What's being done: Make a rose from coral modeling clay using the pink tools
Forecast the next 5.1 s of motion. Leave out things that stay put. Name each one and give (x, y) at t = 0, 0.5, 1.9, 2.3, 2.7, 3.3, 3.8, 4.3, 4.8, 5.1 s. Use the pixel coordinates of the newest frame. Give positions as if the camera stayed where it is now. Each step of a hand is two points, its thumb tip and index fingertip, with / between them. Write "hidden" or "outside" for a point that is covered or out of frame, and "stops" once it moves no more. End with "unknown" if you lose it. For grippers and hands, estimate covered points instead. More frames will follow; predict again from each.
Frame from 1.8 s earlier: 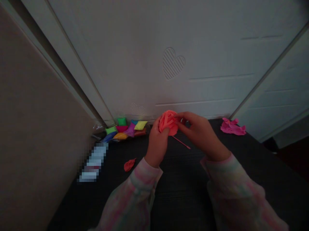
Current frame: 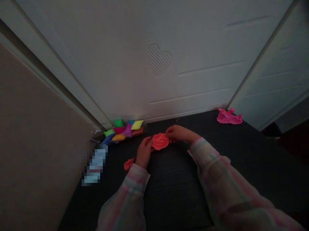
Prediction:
coral clay lump: (128, 164) (128, 164) (160, 170) (154, 160) (136, 153) (129, 150) (130, 154) (133, 153) (133, 151) (138, 151)
small coral clay strip: hidden hidden hidden hidden (172, 157) (180, 163) (178, 167) hidden hidden hidden
left hand: (153, 140)/(153, 137) (155, 144)/(157, 138) (166, 171)/(166, 170) (154, 157)/(154, 157) (133, 153)/(133, 154) (135, 153)/(130, 149) (120, 154)/(129, 153) (128, 155)/(131, 152) (136, 154)/(129, 148) (142, 153)/(134, 146)
right hand: (165, 137)/(165, 139) (166, 136)/(165, 139) (165, 175)/(162, 172) (166, 172)/(165, 168) (180, 158)/(179, 157) (183, 155)/(183, 159) (179, 159)/(175, 160) (176, 165)/(181, 148) (181, 158)/(180, 155) (174, 166)/(177, 152)

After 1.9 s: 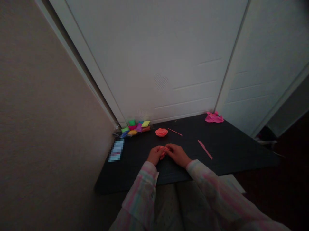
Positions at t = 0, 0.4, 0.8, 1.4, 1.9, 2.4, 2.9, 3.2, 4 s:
coral clay lump: (163, 153) (158, 146) (145, 143) (140, 141) (140, 143) (143, 144) (142, 143) (146, 143) (147, 141)
small coral clay strip: hidden hidden (170, 141) (175, 144) (174, 146) hidden hidden hidden (169, 152)
left hand: (166, 148)/(167, 150) (158, 141)/(158, 143) (144, 140)/(144, 140) (145, 140)/(141, 138) (136, 139)/(141, 141) (141, 141)/(142, 140) (146, 142)/(140, 139) (150, 142)/(144, 137) (149, 139)/(146, 137)
right hand: (165, 151)/(163, 150) (166, 148)/(165, 148) (175, 140)/(175, 141) (177, 138)/(177, 142) (174, 140)/(172, 142) (173, 144)/(176, 135) (176, 141)/(176, 139) (171, 145)/(174, 139) (168, 147)/(168, 145)

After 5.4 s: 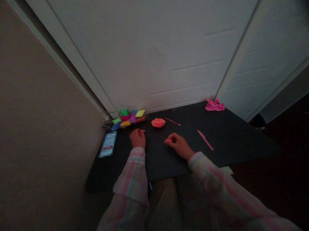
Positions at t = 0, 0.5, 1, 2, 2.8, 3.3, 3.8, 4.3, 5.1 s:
small coral clay strip: (168, 141) (167, 143) (173, 148) hidden hidden hidden hidden hidden hidden
right hand: (165, 142)/(169, 142) (164, 145)/(167, 145) (172, 148)/(172, 149) (160, 162)/(159, 148) (167, 174)/(159, 157) (161, 134)/(160, 126) (160, 150)/(161, 138) (161, 145)/(161, 135) (170, 147)/(168, 136)

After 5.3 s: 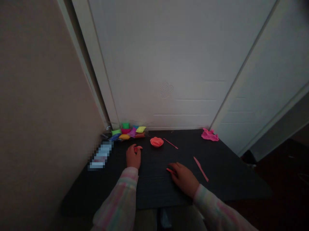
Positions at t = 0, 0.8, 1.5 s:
right hand: (174, 173)/(168, 167) (155, 171)/(157, 159) (150, 173)/(153, 160)

